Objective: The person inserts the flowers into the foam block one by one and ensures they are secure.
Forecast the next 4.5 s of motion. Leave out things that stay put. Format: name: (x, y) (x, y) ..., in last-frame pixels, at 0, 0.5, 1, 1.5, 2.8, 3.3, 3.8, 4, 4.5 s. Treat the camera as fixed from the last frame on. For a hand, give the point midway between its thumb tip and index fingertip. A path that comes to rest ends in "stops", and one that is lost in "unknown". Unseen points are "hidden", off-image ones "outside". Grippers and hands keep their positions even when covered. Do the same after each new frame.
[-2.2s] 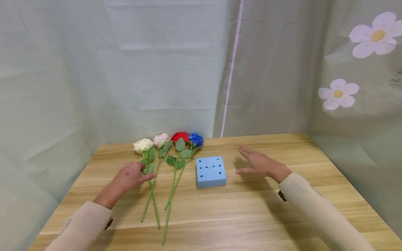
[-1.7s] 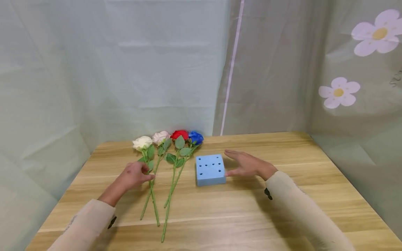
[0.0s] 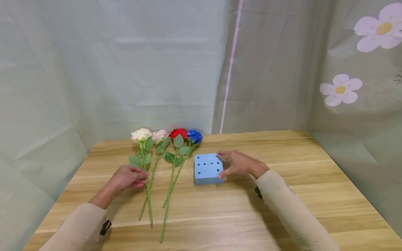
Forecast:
cream white rose: (144, 162) (144, 157) (147, 148) (150, 141) (161, 126) (167, 123) (174, 118) (180, 117) (189, 112)
left hand: (140, 176) (139, 171) (143, 164) (145, 158) (157, 144) (162, 141) (170, 137) (176, 136) (185, 132)

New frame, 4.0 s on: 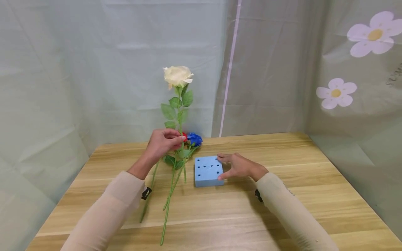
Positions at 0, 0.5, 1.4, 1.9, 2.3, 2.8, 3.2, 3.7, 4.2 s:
cream white rose: (180, 119) (189, 115) (206, 113) (213, 111) (216, 111) (219, 112) (220, 115) (223, 119) (226, 121)
left hand: (176, 138) (185, 134) (202, 131) (208, 129) (212, 128) (214, 130) (215, 132) (217, 136) (218, 137)

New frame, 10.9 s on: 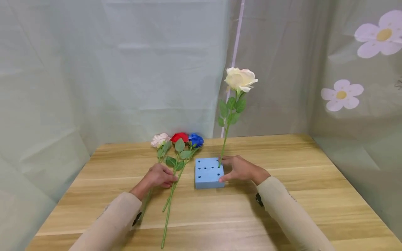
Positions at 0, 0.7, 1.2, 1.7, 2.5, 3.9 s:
red rose: (175, 171) (174, 170) (172, 161) (172, 155) (177, 145) (187, 129)
left hand: (169, 180) (167, 179) (165, 173) (165, 165) (169, 156) (181, 139)

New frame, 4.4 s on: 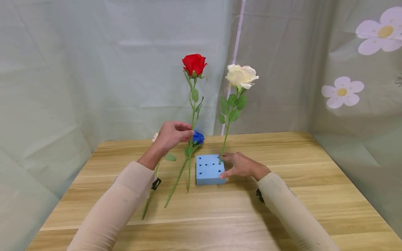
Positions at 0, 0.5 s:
red rose: (193, 119) (198, 112)

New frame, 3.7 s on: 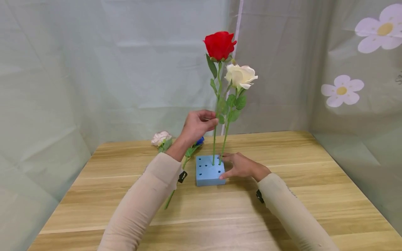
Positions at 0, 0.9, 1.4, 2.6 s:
left hand: (211, 119) (211, 122) (212, 125) (208, 128)

